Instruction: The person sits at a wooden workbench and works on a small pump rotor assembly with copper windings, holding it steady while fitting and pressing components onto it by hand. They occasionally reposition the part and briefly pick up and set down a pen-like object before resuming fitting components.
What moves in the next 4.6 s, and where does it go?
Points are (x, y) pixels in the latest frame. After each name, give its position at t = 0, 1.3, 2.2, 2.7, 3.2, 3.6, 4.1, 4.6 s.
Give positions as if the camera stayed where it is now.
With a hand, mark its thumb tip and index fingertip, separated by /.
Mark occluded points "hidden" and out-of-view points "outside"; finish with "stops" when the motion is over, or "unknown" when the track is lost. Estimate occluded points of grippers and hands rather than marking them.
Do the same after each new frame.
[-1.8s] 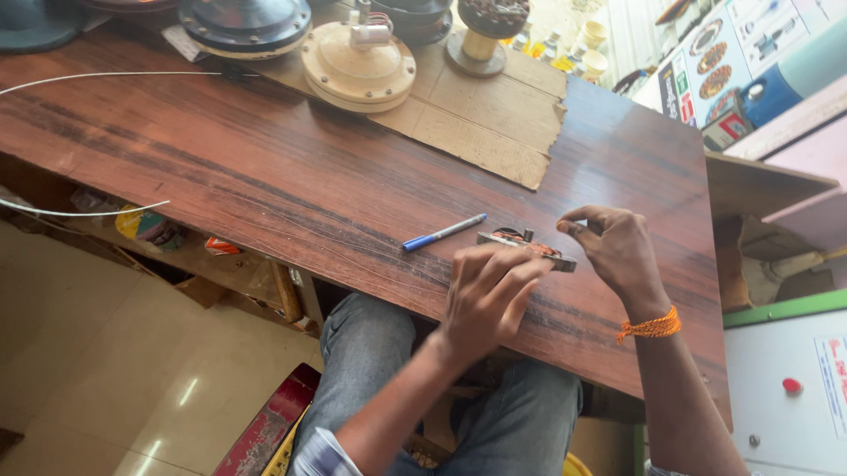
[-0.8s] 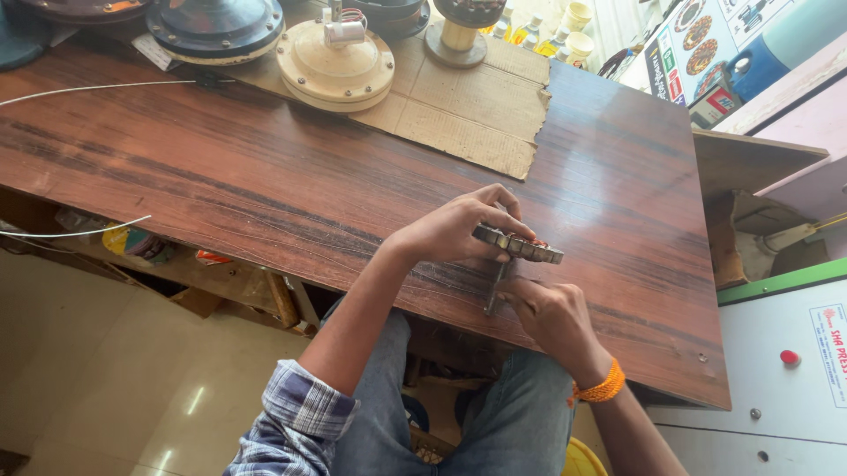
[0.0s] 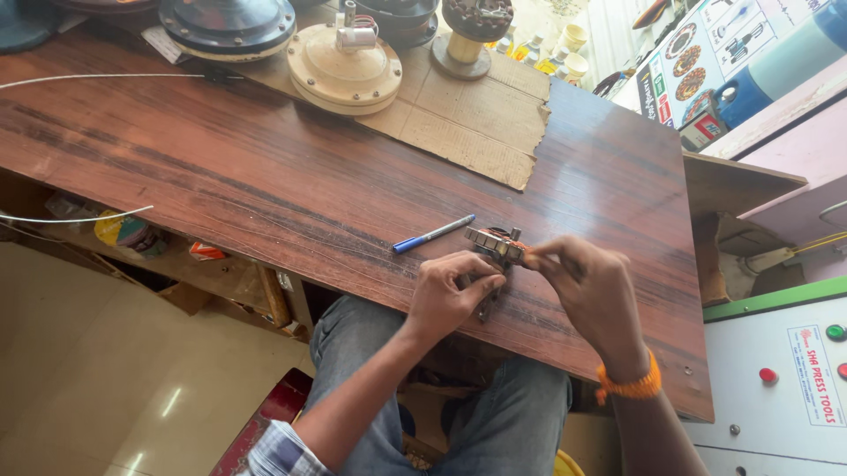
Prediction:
metal rotor with copper windings and shaft: (506, 246) (513, 256) (518, 261) (513, 259) (511, 253) (515, 255) (513, 256) (519, 263)
left hand: (500, 279)/(494, 274) (512, 268)/(526, 238) (507, 280)/(538, 254) (482, 310)/(494, 301) (500, 279)/(494, 276) (508, 289)/(502, 285) (504, 276)/(501, 272) (520, 285)/(532, 256)
right hand: (535, 258)/(540, 253) (586, 226)/(587, 228) (506, 331)/(504, 327) (500, 363)/(500, 356) (530, 229)/(532, 225) (536, 228)/(537, 227) (524, 214)/(525, 212) (573, 227)/(576, 230)

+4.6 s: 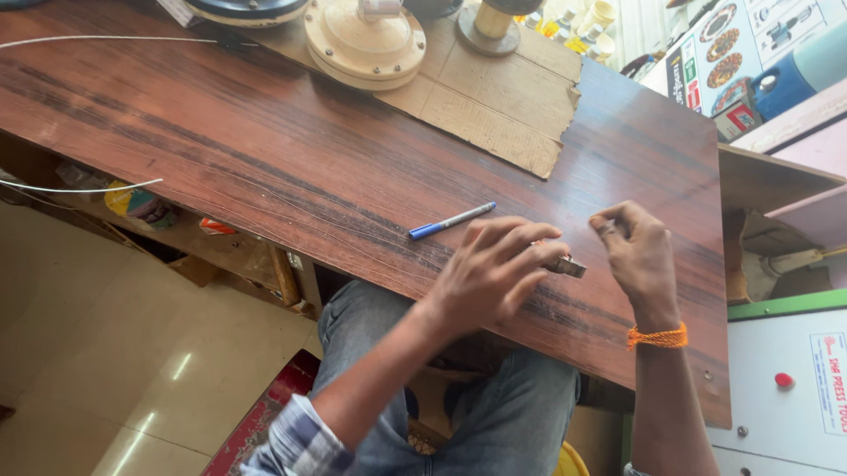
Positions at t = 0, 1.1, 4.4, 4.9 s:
left hand: (539, 278)/(554, 249) (522, 267)/(540, 239) unknown
right hand: (597, 219)/(599, 222) (538, 281)/(530, 282) unknown

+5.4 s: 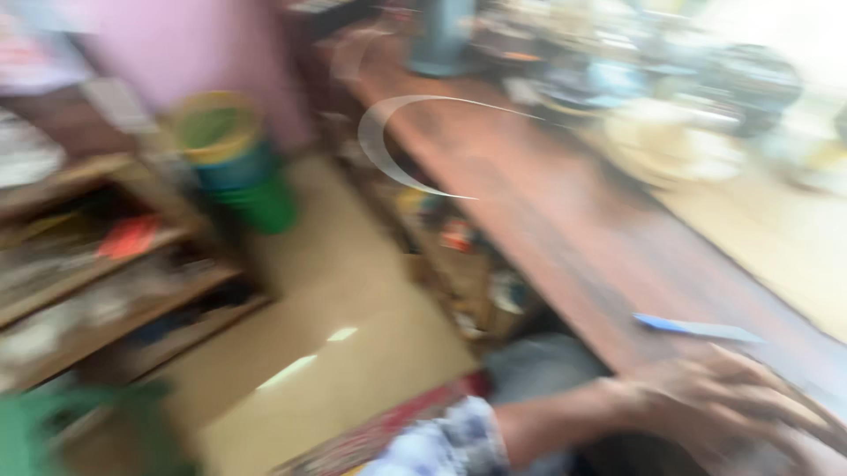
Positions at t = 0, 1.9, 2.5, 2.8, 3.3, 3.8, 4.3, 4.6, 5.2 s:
metal rotor with copper windings and shaft: hidden hidden (804, 416) (782, 418) (776, 417) (788, 417) (776, 405) (772, 400) (781, 406)

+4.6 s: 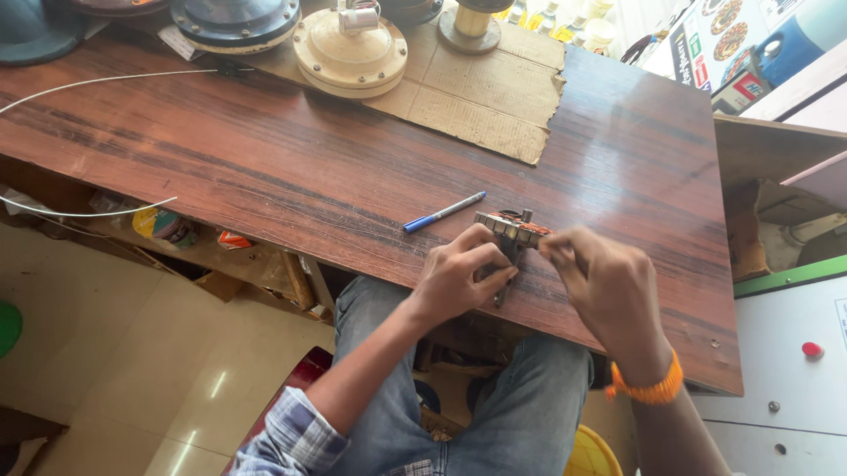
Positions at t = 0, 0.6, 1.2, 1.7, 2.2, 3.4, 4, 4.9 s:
left hand: (512, 273)/(500, 265) (524, 249)/(513, 243) (522, 256)/(537, 224) (520, 258)/(537, 227) (506, 273)/(540, 256) (525, 251)/(514, 249) (512, 250)/(534, 220) (498, 280)/(517, 276)
right hand: (546, 249)/(549, 243) (556, 201)/(562, 198) (569, 246)/(565, 242) (559, 272)/(551, 264) (525, 291)/(522, 284) (555, 207)/(560, 204) (546, 253)/(545, 252) (514, 300)/(517, 291)

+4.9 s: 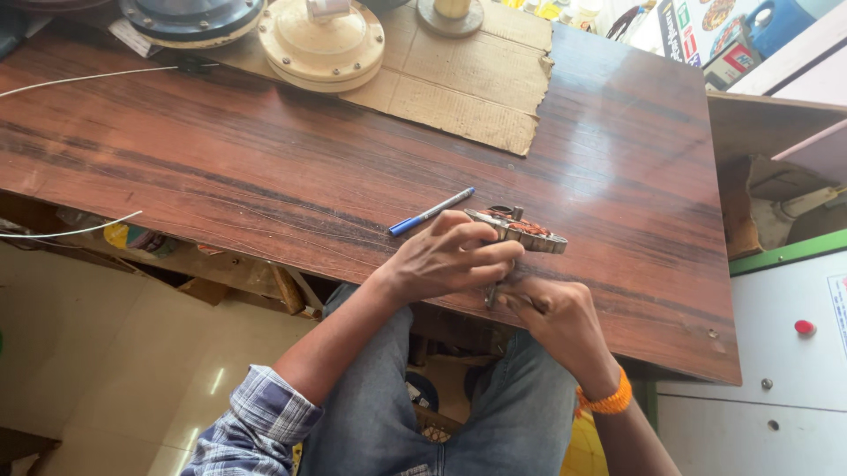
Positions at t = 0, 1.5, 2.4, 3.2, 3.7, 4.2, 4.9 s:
left hand: (490, 278)/(509, 274) (517, 251)/(534, 216) (511, 254)/(544, 214) (509, 259)/(509, 254) (520, 235)/(513, 233) (527, 238)/(540, 219) (515, 251)/(534, 218)
right hand: (508, 297)/(510, 287) (588, 205)/(592, 205) (513, 295)/(509, 291) (527, 220)/(531, 215) (551, 194)/(554, 189) (546, 200)/(550, 198) (541, 238)/(541, 237)

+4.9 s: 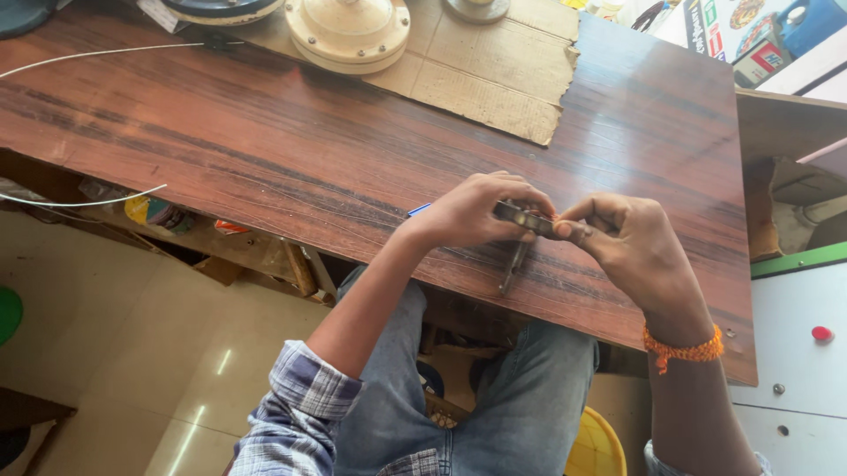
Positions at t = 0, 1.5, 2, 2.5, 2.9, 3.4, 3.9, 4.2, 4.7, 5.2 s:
left hand: (533, 242)/(553, 209) (524, 242)/(518, 242) (536, 234)/(523, 232) (537, 245)/(557, 210) (535, 244)/(562, 213) (516, 265)/(546, 253) (520, 248)/(510, 244) (528, 232)/(520, 230) (548, 246)/(568, 214) (530, 242)/(558, 213)
right hand: (560, 229)/(560, 228) (547, 210)/(552, 205) (570, 188)/(576, 184) (592, 223)/(589, 223) (545, 260)/(548, 252) (529, 284)/(527, 276) (553, 222)/(558, 218) (558, 190)/(559, 184) (587, 205)/(591, 200) (571, 244)/(570, 238)

